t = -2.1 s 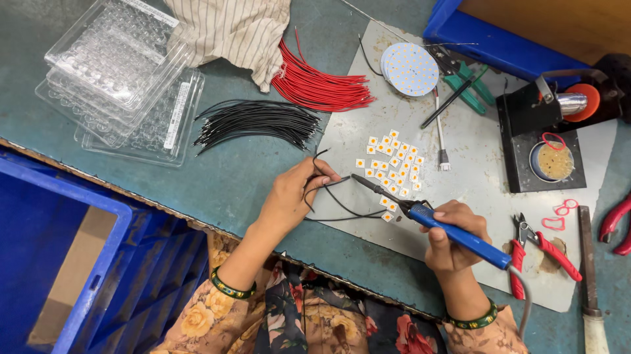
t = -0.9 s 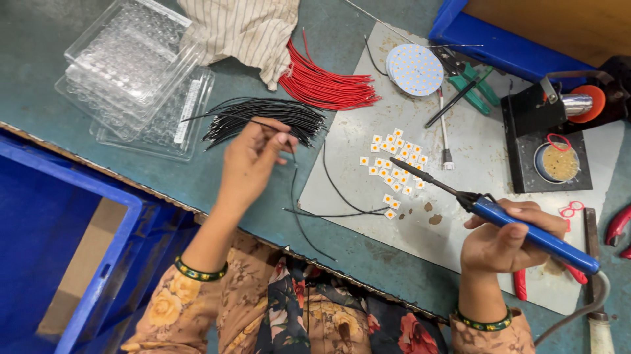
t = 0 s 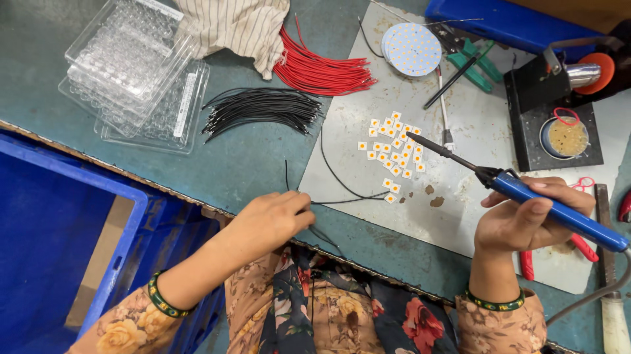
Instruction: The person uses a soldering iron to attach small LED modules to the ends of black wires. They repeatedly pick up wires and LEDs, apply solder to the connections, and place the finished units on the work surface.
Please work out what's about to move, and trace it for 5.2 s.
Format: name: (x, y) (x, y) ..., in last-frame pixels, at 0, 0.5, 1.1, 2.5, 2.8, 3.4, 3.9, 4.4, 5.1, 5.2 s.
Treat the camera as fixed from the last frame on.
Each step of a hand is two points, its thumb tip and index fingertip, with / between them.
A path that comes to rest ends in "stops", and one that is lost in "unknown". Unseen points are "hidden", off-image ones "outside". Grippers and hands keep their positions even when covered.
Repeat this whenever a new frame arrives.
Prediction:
blue soldering iron: (515, 189) (515, 188) (540, 172) (515, 187) (502, 197) (496, 197) (479, 201) (473, 202) (466, 202) (466, 203)
black wire: hidden hidden (283, 136) (336, 170) (332, 176) (329, 183) (330, 176) stops
black wire: (299, 216) (293, 210) (244, 142) (278, 135) stops
left hand: (299, 227)/(303, 222) (292, 225)/(298, 218) (258, 144)/(253, 136) (372, 184)/(372, 176) stops
right hand: (544, 202)/(549, 184) (545, 207)/(548, 189) (599, 186)/(566, 179) (543, 193)/(539, 185) (528, 202)/(533, 196) (519, 205)/(531, 197) (501, 206)/(510, 198) (489, 211)/(497, 199) (479, 209)/(490, 199) (477, 211)/(488, 200)

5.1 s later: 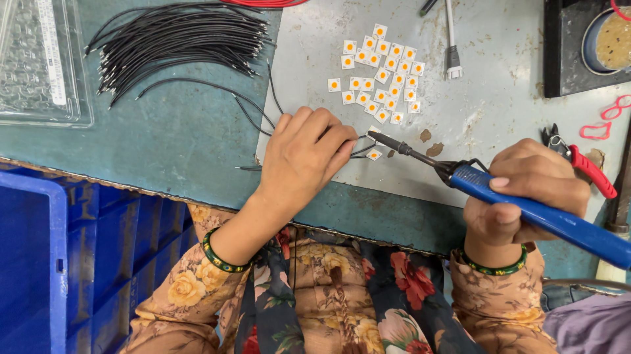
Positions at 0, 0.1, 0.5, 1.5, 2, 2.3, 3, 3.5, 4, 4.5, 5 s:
blue soldering iron: (485, 186) (483, 187) (485, 189) (472, 203) (475, 202) (468, 201) (491, 200) (541, 178) (540, 169) (547, 159) (543, 169)
black wire: (293, 142) (292, 142) (294, 142) (292, 143) (293, 142) (293, 142) (293, 142) (301, 147) (308, 152) (326, 150) (326, 150)
black wire: (209, 84) (209, 84) (209, 84) (209, 84) (209, 84) (209, 84) (209, 84) (209, 84) (209, 84) (209, 84) (192, 76)
small white and yellow LED module: (374, 132) (374, 132) (374, 132) (374, 132) (374, 132) (374, 132) (374, 132) (374, 132) (384, 143) (395, 142) (395, 142)
right hand: (503, 209)/(522, 177) (500, 211)/(519, 179) (505, 214)/(524, 182) (477, 225)/(494, 191) (487, 222)/(516, 192) (480, 222)/(506, 192) (525, 233)/(529, 203) (604, 215)/(578, 189) (591, 205)/(558, 178) (595, 194)/(547, 169) (603, 195)/(565, 173)

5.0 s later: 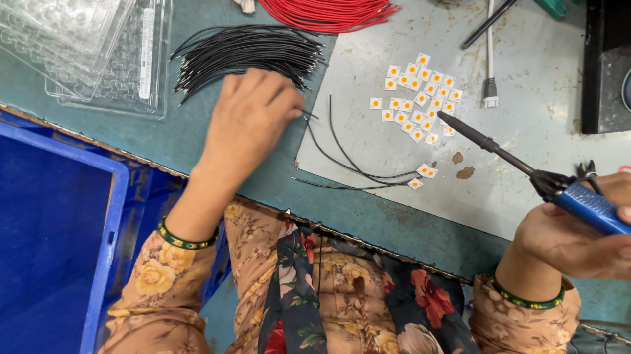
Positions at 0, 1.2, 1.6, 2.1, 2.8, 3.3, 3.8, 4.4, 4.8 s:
blue soldering iron: (577, 200) (595, 191) outside outside outside outside stops
red-handled wire cutters: (588, 174) (588, 174) (588, 174) (588, 174) (588, 174) (618, 202) (582, 210) (426, 204) (422, 209)
black wire: (258, 90) (295, 116) (299, 114) (307, 134) (314, 138) (323, 134) (331, 151) (344, 177) (347, 179)
left hand: (300, 111)/(297, 102) (346, 144)/(343, 126) (346, 141)/(343, 133) (354, 155)/(353, 149) (366, 156)/(364, 149) (375, 155)/(375, 143) (387, 165)/(392, 154) (389, 191)/(399, 177) (390, 193)/(403, 183)
right hand: outside/(599, 208) outside/(615, 209) outside outside outside (564, 215)/outside (552, 216)/(596, 189) (413, 220)/(430, 177) (411, 223)/(424, 183)

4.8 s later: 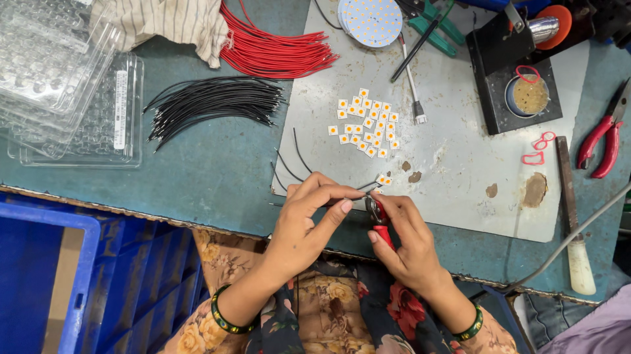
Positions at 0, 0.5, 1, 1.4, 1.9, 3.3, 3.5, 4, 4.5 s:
red-handled wire cutters: (379, 216) (382, 221) (464, 185) (460, 191) stops
black wire: (311, 200) (312, 202) (284, 188) (191, 164) (241, 169) (242, 161) (242, 164) (244, 171) (244, 176)
left hand: (349, 205)/(358, 195) (350, 209)/(359, 200) (330, 193)/(334, 183) (236, 159)/(232, 156) (289, 172)/(285, 167) (290, 168)/(289, 159) (291, 170)/(288, 162) (287, 174)/(292, 160) (291, 175)/(290, 164)
right hand: (372, 231)/(376, 194) (374, 231)/(376, 197) (446, 193)/(476, 162) (398, 195)/(401, 181) (363, 202)/(357, 189) (485, 130)/(503, 105) (613, 93)/outside outside outside

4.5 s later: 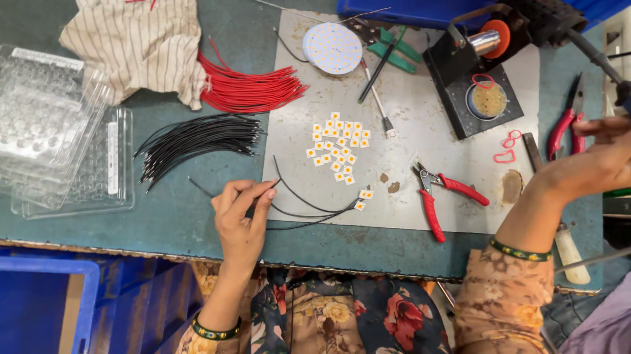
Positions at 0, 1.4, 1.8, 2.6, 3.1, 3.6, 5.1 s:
blue soldering iron: (619, 88) outside outside (554, 145) (485, 152) (464, 167) (435, 160)
black wire: (231, 199) (442, 95) (445, 96) (279, 181) (295, 191) (288, 197) (286, 198)
left hand: (273, 193)/(271, 183) (483, 111)/(494, 106) (496, 109)/(504, 105) (318, 188)/(319, 180) (337, 195)/(337, 188) (333, 188)/(331, 175) (328, 186)/(327, 179)
right hand: outside/(609, 130) outside outside (592, 178)/(546, 166) (549, 165)/(525, 150) (539, 181)/(515, 178) (491, 172)/(485, 166)

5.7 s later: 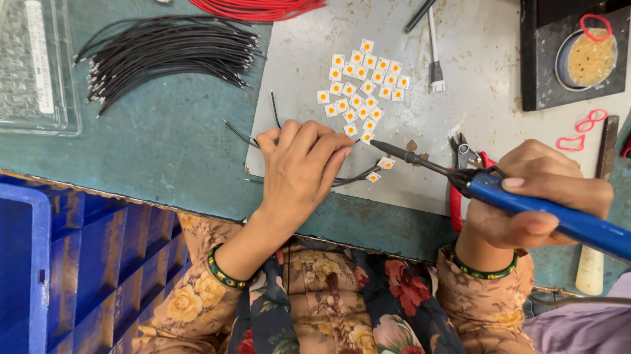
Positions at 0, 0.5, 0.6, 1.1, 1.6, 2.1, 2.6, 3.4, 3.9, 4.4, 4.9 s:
blue soldering iron: (493, 191) (470, 185) (468, 184) (465, 184) (460, 184) (455, 189) (446, 199) (482, 187) (494, 186) (504, 181) (510, 181)
black wire: (288, 157) (289, 150) (288, 150) (288, 150) (287, 151) (287, 151) (287, 150) (288, 150) (307, 165) (313, 163) (313, 163)
small white and yellow LED module: (368, 138) (368, 138) (368, 138) (368, 138) (368, 138) (368, 138) (368, 138) (366, 136) (380, 154) (390, 154) (390, 154)
right hand: (542, 214)/(541, 182) (503, 206)/(509, 173) (499, 206)/(506, 172) (490, 206)/(498, 171) (483, 208)/(495, 170) (470, 215)/(480, 174) (453, 231)/(468, 184) (520, 208)/(509, 193) (542, 214)/(526, 195) (553, 215)/(532, 189) (559, 218)/(537, 188)

